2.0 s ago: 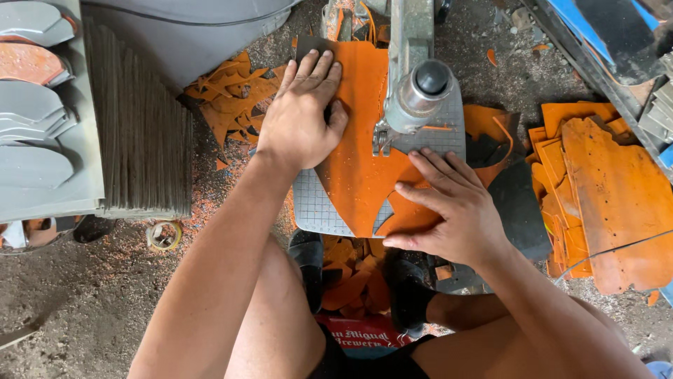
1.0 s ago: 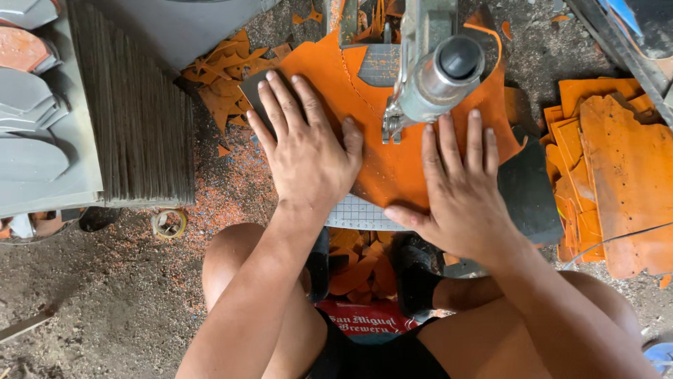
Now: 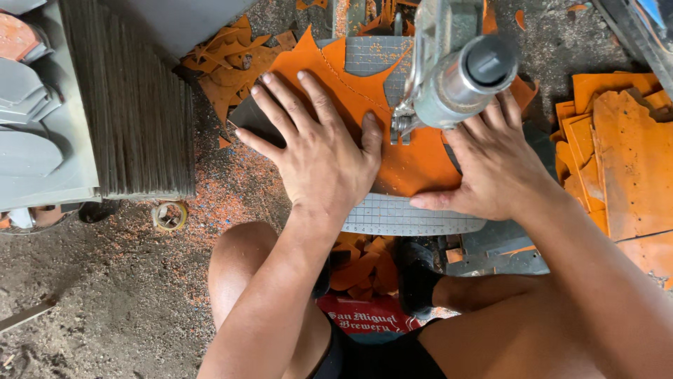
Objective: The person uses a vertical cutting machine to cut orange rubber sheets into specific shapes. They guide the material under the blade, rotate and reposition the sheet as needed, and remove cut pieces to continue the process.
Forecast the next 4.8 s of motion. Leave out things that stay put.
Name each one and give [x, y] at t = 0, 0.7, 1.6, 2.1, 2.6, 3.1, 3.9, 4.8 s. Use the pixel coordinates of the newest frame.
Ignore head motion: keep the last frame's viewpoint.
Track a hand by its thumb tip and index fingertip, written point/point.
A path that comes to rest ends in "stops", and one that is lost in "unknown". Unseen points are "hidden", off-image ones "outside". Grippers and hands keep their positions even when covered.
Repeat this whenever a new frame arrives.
large orange rubber sheet with a black edge: [381, 132] [379, 129] [363, 153] [377, 159] [387, 151] [385, 146] [381, 126] [377, 107]
left hand: [370, 119]/[296, 73] [371, 112]/[296, 66] [319, 199]/[266, 203] [369, 261]/[314, 260] [387, 214]/[356, 159] [365, 200]/[352, 151] [361, 178]/[352, 130] [367, 150]/[347, 104]
right hand: [415, 207]/[432, 105] [419, 201]/[425, 103] [429, 181]/[441, 125] [426, 204]/[439, 150] [437, 200]/[450, 155] [444, 226]/[441, 176] [441, 206]/[437, 155] [448, 175]/[437, 129]

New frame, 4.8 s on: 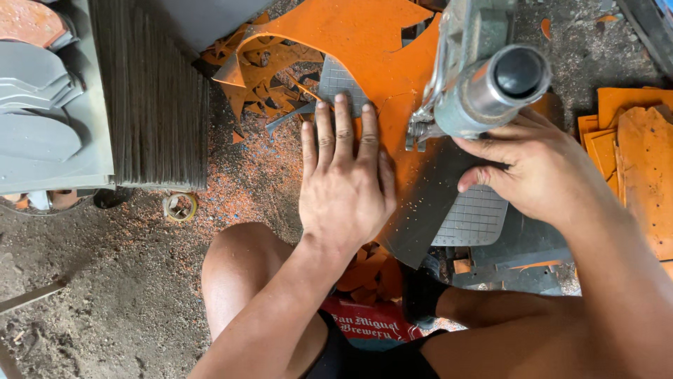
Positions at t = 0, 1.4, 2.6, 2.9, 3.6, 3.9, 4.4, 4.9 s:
large orange rubber sheet with a black edge: [394, 111] [383, 106] [381, 94] [381, 87] [380, 74] [369, 71] [350, 68] [331, 68]
left hand: [380, 154]/[363, 106] [365, 223]/[361, 161] [384, 207]/[364, 145] [386, 199]/[364, 136] [392, 179]/[365, 120] [394, 175]/[362, 120] [401, 164]/[358, 121] [405, 160]/[361, 122]
right hand: [463, 184]/[454, 137] [418, 245]/[453, 182] [431, 220]/[460, 149] [432, 211]/[462, 139] [434, 188]/[454, 124] [440, 174]/[460, 130] [448, 155]/[467, 132] [453, 131]/[458, 116]

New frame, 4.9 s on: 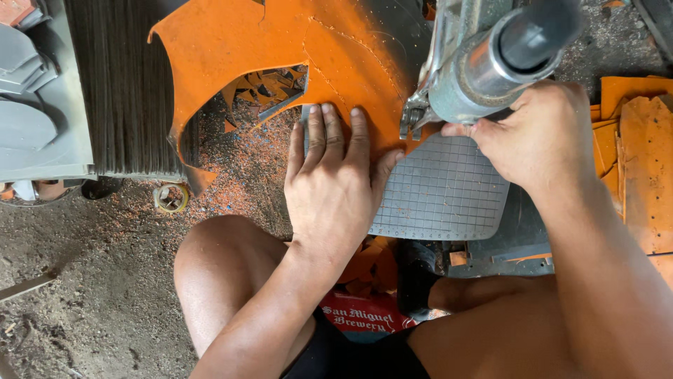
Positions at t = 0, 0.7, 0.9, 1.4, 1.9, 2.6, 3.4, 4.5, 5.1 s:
large orange rubber sheet with a black edge: [321, 51] [294, 56] [293, 58] [276, 91] [264, 105] [266, 137] [303, 227] [310, 221] [305, 206]
left hand: [400, 150]/[353, 109] [328, 152]/[351, 128] [340, 147]/[338, 140] [368, 160]/[369, 97] [379, 172]/[395, 64] [395, 165]/[376, 62] [373, 208]/[364, 157] [376, 184]/[372, 141] [374, 157]/[372, 114]
right hand: [451, 119]/[457, 103] [479, 90]/[490, 72] [480, 81]/[488, 76] [484, 63]/[491, 57] [469, 49]/[477, 44] [453, 63]/[467, 59] [431, 166]/[433, 156] [436, 145]/[441, 135] [435, 134]/[443, 118]

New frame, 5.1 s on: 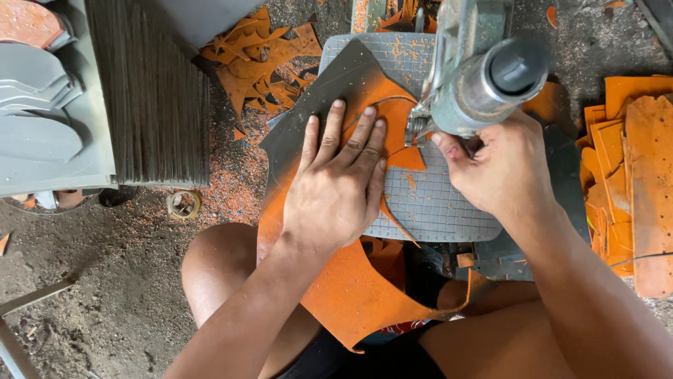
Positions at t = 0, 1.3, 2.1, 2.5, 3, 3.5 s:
large orange rubber sheet with a black edge: [316, 211] [207, 226] [299, 94] [373, 59] [378, 54] [398, 50]
oval orange rubber cutout: hidden [342, 142] [387, 284] stops
left hand: [381, 163]/[378, 122] [142, 226]/[153, 205] [297, 37]/[312, 27] outside [394, 222]/[391, 214] [368, 211]/[376, 206]
right hand: [438, 140]/[446, 125] [346, 229]/[345, 168] [503, 202]/[508, 186] [467, 179]/[461, 133] [438, 231]/[451, 195] [421, 227]/[437, 197]

